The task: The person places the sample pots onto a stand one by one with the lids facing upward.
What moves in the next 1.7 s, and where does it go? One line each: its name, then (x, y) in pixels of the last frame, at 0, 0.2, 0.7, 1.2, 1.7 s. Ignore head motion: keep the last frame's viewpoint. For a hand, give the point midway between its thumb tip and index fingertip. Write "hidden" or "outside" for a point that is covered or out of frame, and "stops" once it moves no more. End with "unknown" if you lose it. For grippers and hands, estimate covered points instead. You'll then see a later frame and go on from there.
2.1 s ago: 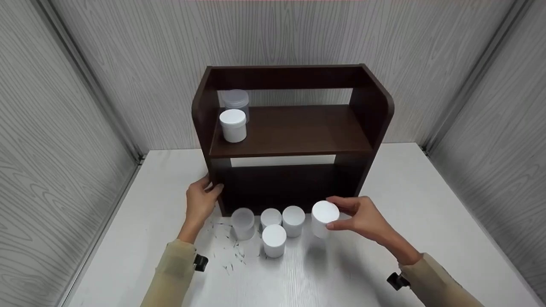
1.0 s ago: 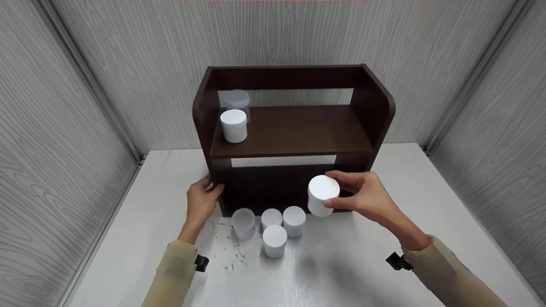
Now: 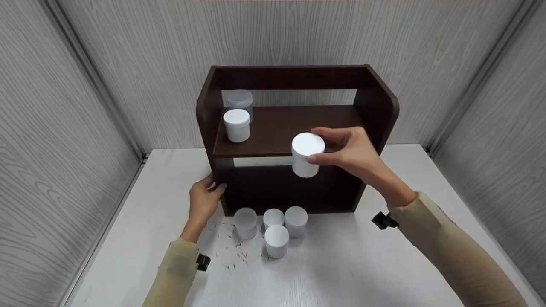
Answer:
white lidded sample pot: (307, 154) (302, 144) (286, 124) (276, 111) (270, 107)
right hand: (306, 142) (301, 131) (283, 110) (273, 95) (268, 92)

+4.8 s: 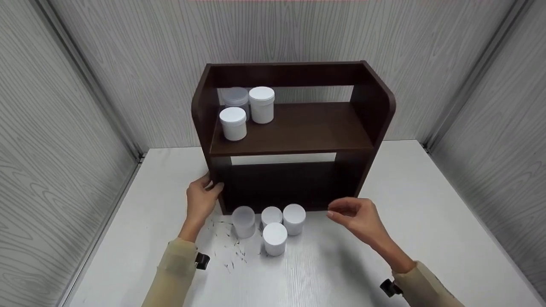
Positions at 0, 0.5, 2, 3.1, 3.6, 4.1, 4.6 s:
white lidded sample pot: (293, 219) (293, 219) (293, 219) (293, 219) (296, 221) (301, 222) (307, 224)
right hand: (324, 207) (328, 216) (307, 213) (294, 210) (296, 211) (300, 213) (305, 214)

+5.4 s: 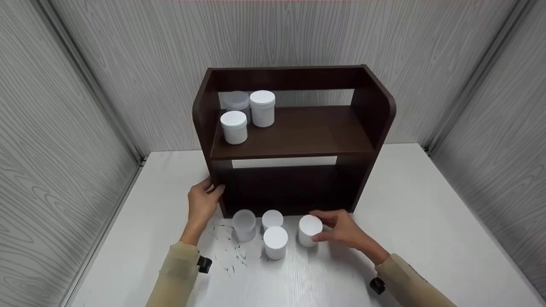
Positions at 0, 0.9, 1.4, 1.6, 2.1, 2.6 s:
white lidded sample pot: (310, 230) (313, 225) (315, 206) (315, 196) (302, 173) (288, 147)
right hand: (308, 221) (311, 214) (313, 195) (313, 187) (301, 161) (287, 133)

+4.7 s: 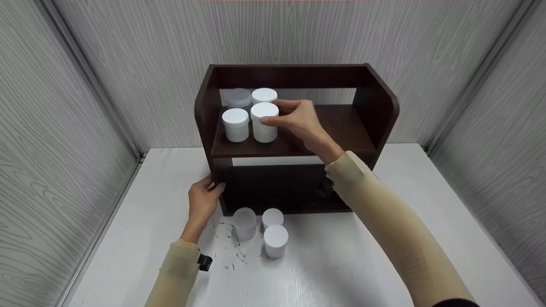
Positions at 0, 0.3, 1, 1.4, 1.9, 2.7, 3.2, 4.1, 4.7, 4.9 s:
right hand: (262, 107) (266, 108) (300, 129) (331, 152) (338, 182) (324, 213) (312, 220) (284, 230) (277, 230) (275, 231)

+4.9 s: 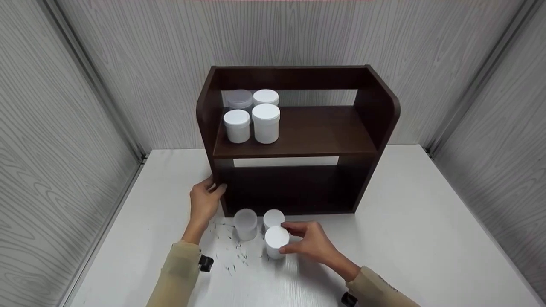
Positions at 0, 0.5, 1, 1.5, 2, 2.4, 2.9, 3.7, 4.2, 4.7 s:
white lidded sample pot: (276, 242) (278, 242) (287, 243) (297, 241) (301, 240) (302, 239) (302, 239) (308, 232) (313, 221) (317, 205)
right hand: (276, 232) (277, 233) (284, 233) (294, 233) (298, 231) (300, 231) (299, 231) (307, 222) (312, 211) (315, 196)

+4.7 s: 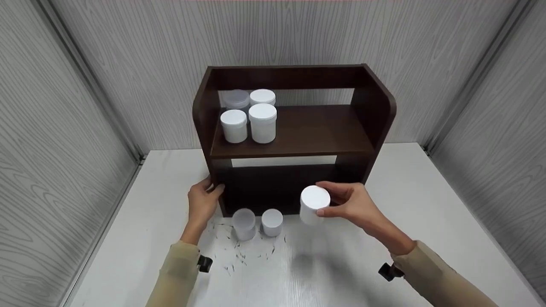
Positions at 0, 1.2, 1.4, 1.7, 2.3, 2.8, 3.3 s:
white lidded sample pot: (314, 205) (315, 144) (311, 135) (303, 124) (296, 108) (292, 104) (290, 106)
right hand: (312, 195) (312, 133) (308, 124) (302, 110) (293, 93) (290, 90) (288, 91)

